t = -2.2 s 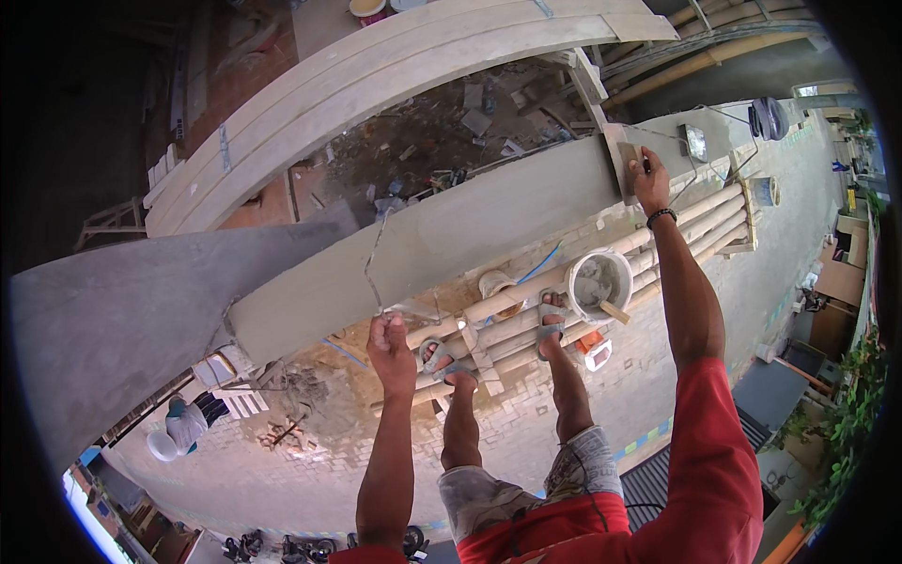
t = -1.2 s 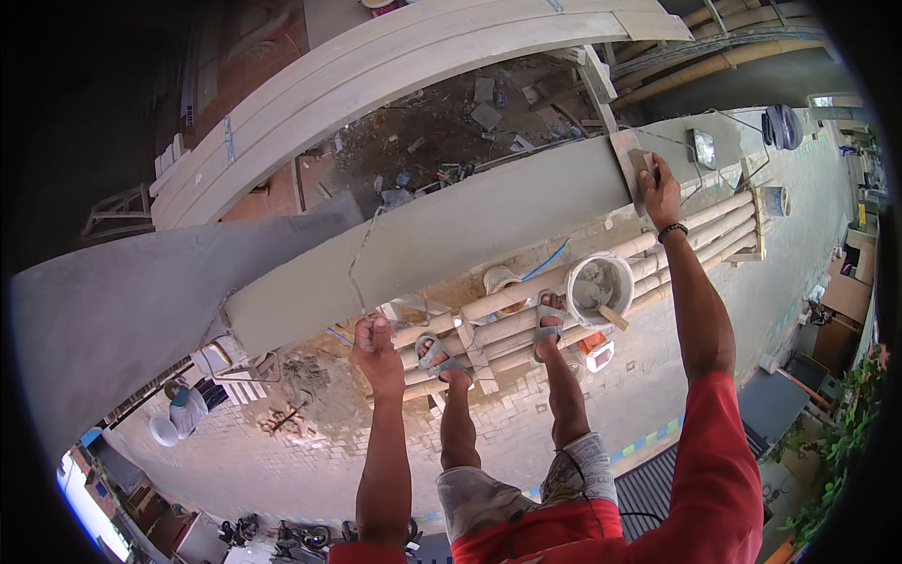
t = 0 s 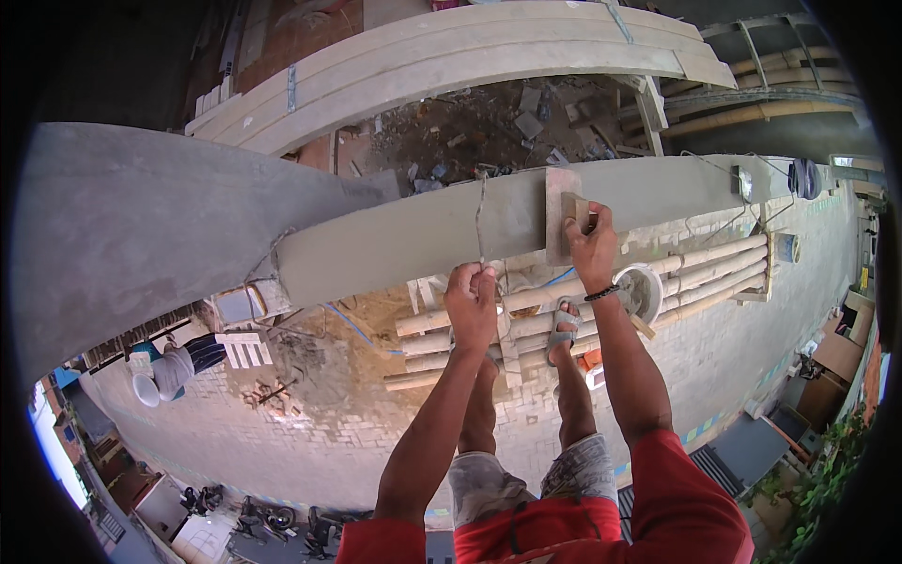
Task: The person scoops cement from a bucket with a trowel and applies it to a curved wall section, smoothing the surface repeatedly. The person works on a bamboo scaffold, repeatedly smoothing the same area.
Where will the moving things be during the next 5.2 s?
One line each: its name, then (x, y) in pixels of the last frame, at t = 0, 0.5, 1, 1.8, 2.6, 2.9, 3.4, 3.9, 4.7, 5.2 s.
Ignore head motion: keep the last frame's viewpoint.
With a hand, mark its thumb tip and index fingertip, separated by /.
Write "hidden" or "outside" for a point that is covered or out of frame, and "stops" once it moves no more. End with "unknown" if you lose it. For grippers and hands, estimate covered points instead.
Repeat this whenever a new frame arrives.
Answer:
rectangular plastering float: (562, 214) (513, 202) (689, 205) (526, 213) (545, 267) (508, 230) (396, 258) (479, 214) (368, 264) (315, 257)
bent rebar clamp: (479, 219) (478, 217) (479, 215) (480, 216) (552, 204) (561, 202) stops
left hand: (490, 271)/(483, 267) (487, 272)/(484, 272) (484, 269)/(480, 267) (482, 275)/(479, 266) (546, 324)/(534, 291) (432, 423)/(417, 404) (433, 440)/(420, 426) (434, 457)/(424, 448) (442, 462)/(437, 455) (459, 473)/(455, 465)
right hand: (569, 225)/(590, 208) (508, 228)/(527, 196) (692, 208)/(710, 196) (539, 214)/(553, 194) (546, 278)/(556, 243) (508, 248)/(535, 222) (418, 274)/(430, 240) (477, 226)/(495, 197) (377, 272)/(388, 234) (312, 275)/(311, 242)

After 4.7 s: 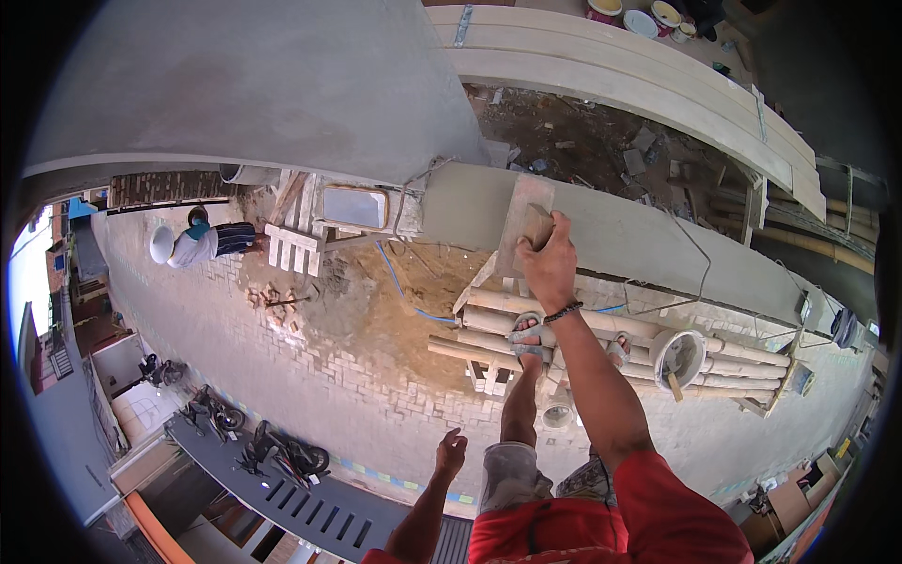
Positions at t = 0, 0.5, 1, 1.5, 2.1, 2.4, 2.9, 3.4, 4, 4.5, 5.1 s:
rectangular plastering float: (527, 226) (465, 192) (650, 238) (601, 224) (478, 203) (476, 194) (560, 220) (611, 224) (641, 267) (665, 265) (605, 243)
left hand: (464, 437)/(459, 429) (475, 454)/(470, 445) (400, 393)/(389, 376) (106, 83)/(51, 157) unknown
right hand: (533, 238)/(559, 209) (453, 207)/(467, 176) (634, 235)/(651, 211) (591, 233)/(606, 206) (468, 218)/(481, 184) (468, 207)/(476, 179) (557, 228)/(570, 200) (604, 232)/(615, 207) (639, 276)/(665, 267) (662, 268)/(681, 273) (606, 257)/(631, 239)

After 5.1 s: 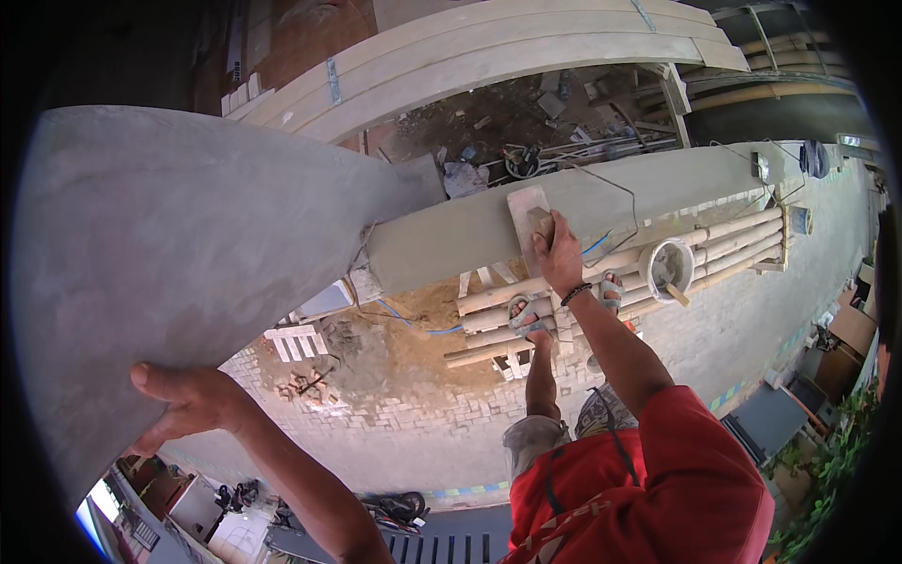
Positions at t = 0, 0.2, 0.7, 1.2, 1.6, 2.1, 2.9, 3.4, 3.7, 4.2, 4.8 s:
rectangular plastering float: (531, 226) (560, 200) (507, 245) (562, 213) (537, 187) (519, 165) (536, 226) (473, 254) (582, 216) (463, 245) (447, 247)
left hand: (134, 358)/(117, 420) (135, 358)/(115, 418) (140, 352)/(113, 418) (138, 351)/(119, 418) (136, 362)/(121, 422) (135, 357)/(127, 452) (136, 363)/(129, 459) (132, 362)/(118, 431) (135, 356)/(121, 443) (134, 358)/(123, 449) (139, 358)/(117, 425)
right hand: (538, 237)/(553, 209) (562, 208)/(576, 188) (520, 235)/(507, 225) (576, 214)/(577, 182) (547, 188)/(545, 161) (528, 171)/(538, 142) (542, 236)/(556, 211) (487, 270)/(498, 243) (583, 230)/(602, 215) (475, 264)/(480, 239) (451, 258)/(452, 222)

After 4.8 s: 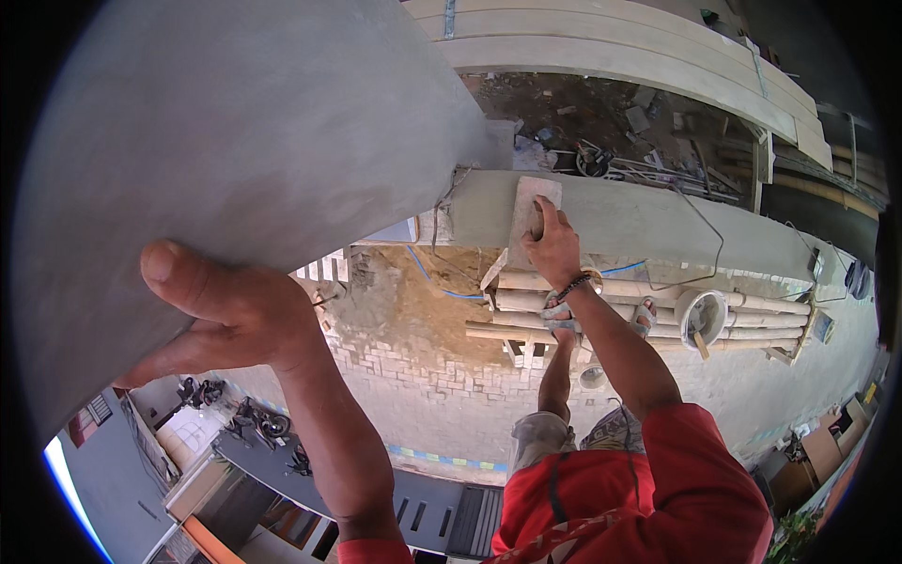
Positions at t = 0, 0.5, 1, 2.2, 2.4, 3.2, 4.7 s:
rectangular plastering float: (534, 219) (480, 206) (478, 215) (477, 212) (510, 210) (509, 203) (689, 367)
left hand: (160, 233)/(97, 324) (185, 207)/(96, 308) (180, 213)/(94, 305) (154, 246)/(83, 317) (156, 236)/(85, 307) (153, 214)/(99, 323) (525, 317)/(488, 289)
right hand: (534, 230)/(548, 195) (472, 217)/(477, 186) (473, 231)/(474, 200) (469, 228)/(474, 198) (510, 221)/(514, 190) (508, 220)/(511, 193) (692, 376)/(691, 360)

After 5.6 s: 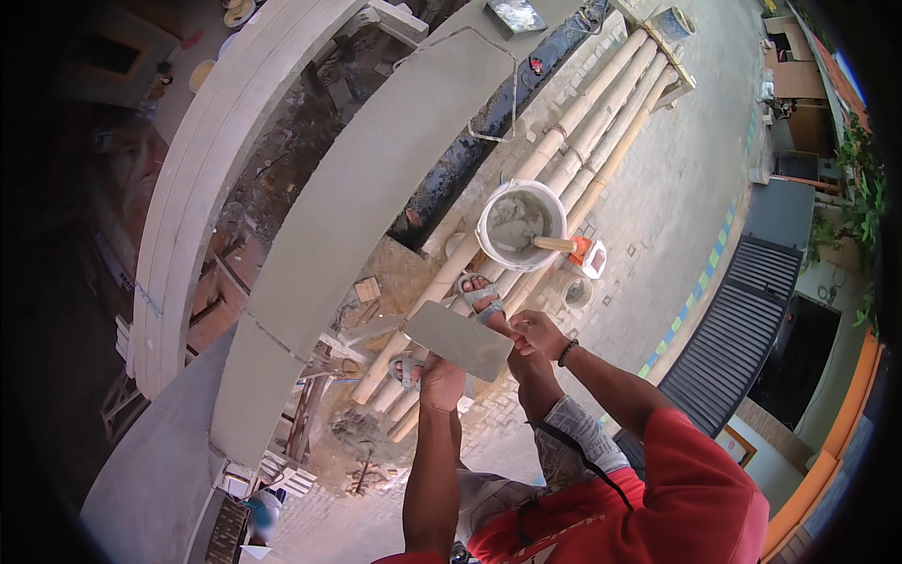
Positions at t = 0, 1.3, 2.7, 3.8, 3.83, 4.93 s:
rectangular plastering float: (459, 340) (465, 337) (495, 288) (480, 301) (483, 304) (469, 332)
wooden-handled cement trowel: (538, 241) (528, 224) (546, 283) (544, 307) (526, 303) (528, 249)
left hand: (447, 355)/(452, 332) (451, 341)/(452, 325) (471, 283)/(484, 276) (445, 288)/(466, 279) (449, 289)/(468, 280) (426, 328)/(454, 301)
right hand: (514, 320)/(509, 320) (532, 238)/(533, 238) (546, 308)/(550, 287) (565, 328)/(564, 315) (561, 326)/(559, 313) (498, 343)/(483, 341)

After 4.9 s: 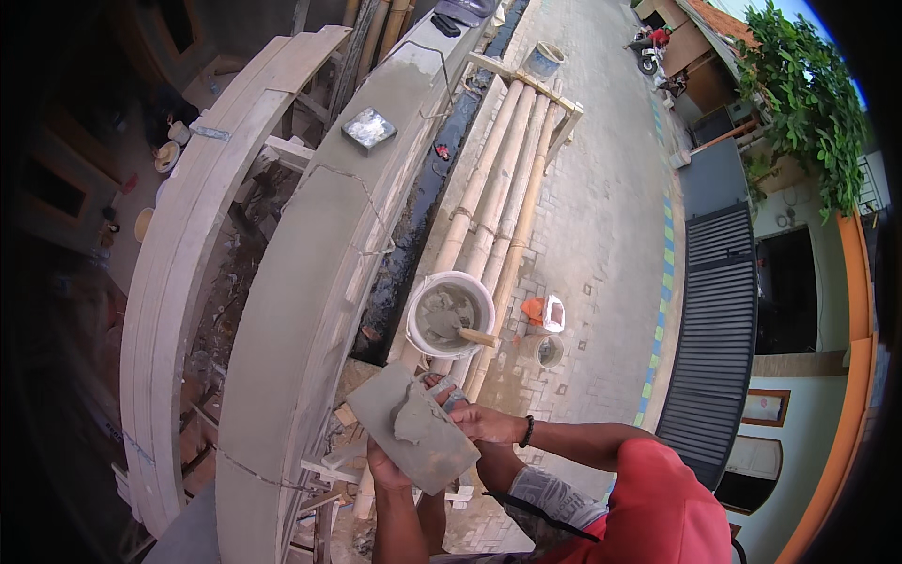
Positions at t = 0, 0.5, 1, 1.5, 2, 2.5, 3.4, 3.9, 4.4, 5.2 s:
rectangular plastering float: (411, 427) (361, 488) (310, 528) (263, 464) (260, 482) (259, 482) (273, 492) (269, 537) (262, 474) (261, 469)
left hand: (370, 434)/(391, 404) (327, 511)/(326, 459) outside/(289, 553) unknown
right hand: (450, 429)/(438, 432) (419, 487)/(381, 500) (341, 532)/(321, 530) (283, 471)/(267, 450) (286, 491)/(251, 467) (285, 493)/(256, 471) (290, 503)/(276, 478) (290, 545)/(270, 527) (279, 485)/(266, 461) (277, 478)/(262, 455)

